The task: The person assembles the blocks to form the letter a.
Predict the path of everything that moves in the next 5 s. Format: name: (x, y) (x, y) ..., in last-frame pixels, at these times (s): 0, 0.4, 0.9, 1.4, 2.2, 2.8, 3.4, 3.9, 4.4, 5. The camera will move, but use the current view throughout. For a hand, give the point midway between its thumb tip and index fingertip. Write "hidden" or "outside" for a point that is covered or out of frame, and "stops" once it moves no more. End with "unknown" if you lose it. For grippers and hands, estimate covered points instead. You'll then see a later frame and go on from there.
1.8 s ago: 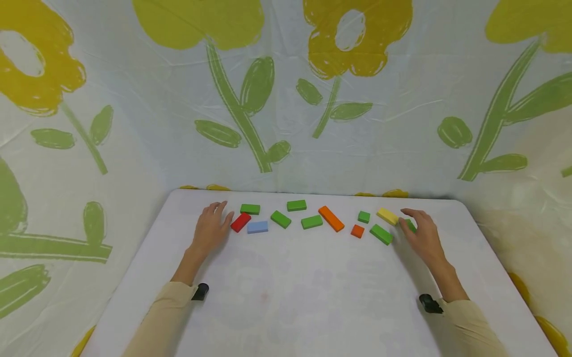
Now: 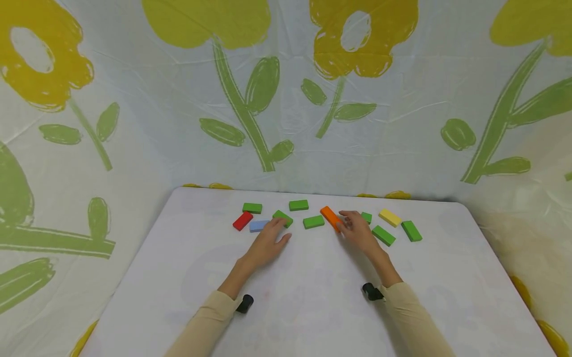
long orange block: (332, 218) (331, 217) (330, 220) (329, 226) (329, 232) stops
small orange square block: (359, 231) (359, 231) (359, 231) (359, 231) (359, 231) (359, 231) (359, 231) (358, 231) (353, 240) (342, 250)
left hand: (291, 229) (299, 233) (309, 237) (318, 234) (323, 228) (330, 227) stops
right hand: (340, 220) (338, 224) (336, 226) (336, 231) (335, 241) (351, 228) (359, 230) (358, 231) (355, 239) (346, 249)

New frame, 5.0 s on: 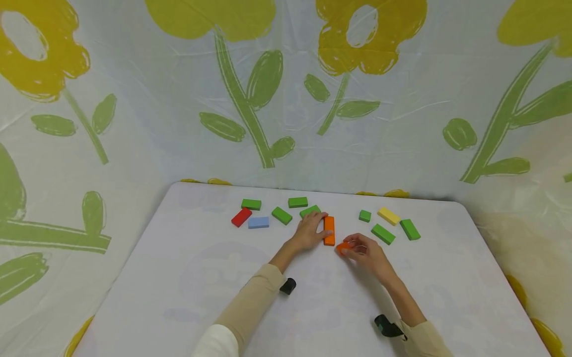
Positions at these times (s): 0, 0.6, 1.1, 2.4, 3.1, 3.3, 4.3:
small orange square block: (342, 248) (337, 256) (333, 254) stops
left hand: (332, 223) (331, 223) (331, 223) (331, 223) (317, 211) (313, 211) (313, 216)
right hand: (346, 247) (339, 253) (339, 254) (335, 240) stops

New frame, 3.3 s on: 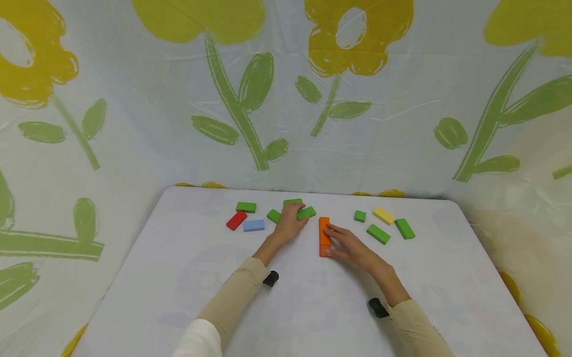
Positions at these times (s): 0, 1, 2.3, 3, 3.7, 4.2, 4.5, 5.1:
green rectangular block: (273, 215) (273, 215) (281, 220) (280, 218) (289, 217) stops
left hand: (308, 212) (308, 217) (291, 220) (285, 220) (295, 219) (296, 220) (296, 219) (295, 202)

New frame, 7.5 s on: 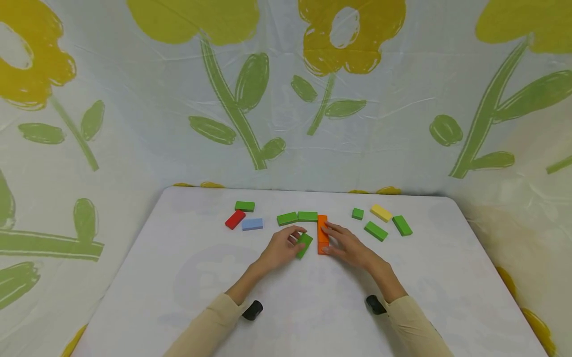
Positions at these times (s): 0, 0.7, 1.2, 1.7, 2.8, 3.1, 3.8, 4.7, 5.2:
green rectangular block: (304, 245) (314, 264) (318, 266) (322, 265) stops
left hand: (307, 240) (318, 260) (320, 263) (323, 259) (313, 251) (295, 238) (268, 222) (256, 223) (264, 231)

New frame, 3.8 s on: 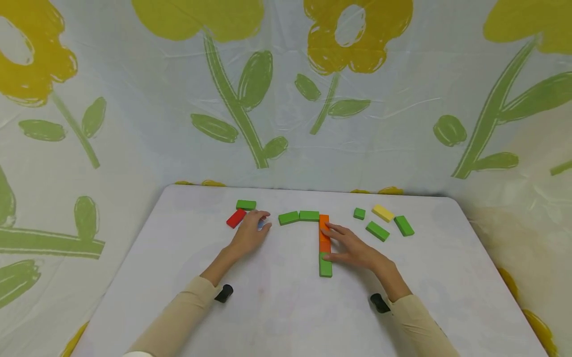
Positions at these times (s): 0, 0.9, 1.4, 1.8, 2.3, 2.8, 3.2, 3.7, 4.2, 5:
light blue block: (260, 224) (258, 223) (263, 229) (277, 230) (297, 238) (307, 245) stops
left hand: (270, 221) (258, 223) (265, 231) (282, 232) (301, 240) (313, 246) (315, 247) (309, 240) (279, 225) (240, 214)

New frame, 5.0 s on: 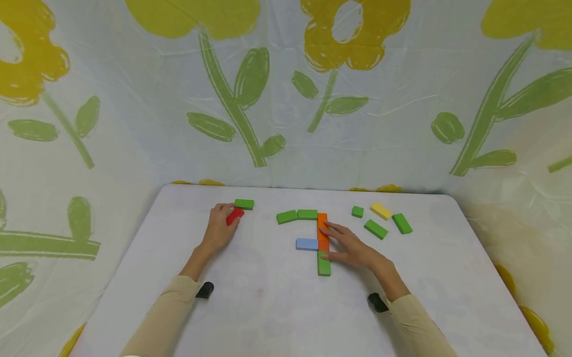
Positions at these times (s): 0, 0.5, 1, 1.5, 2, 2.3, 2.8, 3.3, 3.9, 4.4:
red block: (234, 215) (236, 216) (250, 222) (267, 229) (280, 239) (284, 241) stops
left hand: (238, 213) (238, 217) (254, 223) (272, 231) (285, 241) (289, 243) (290, 245) (290, 246) (288, 242) (267, 219)

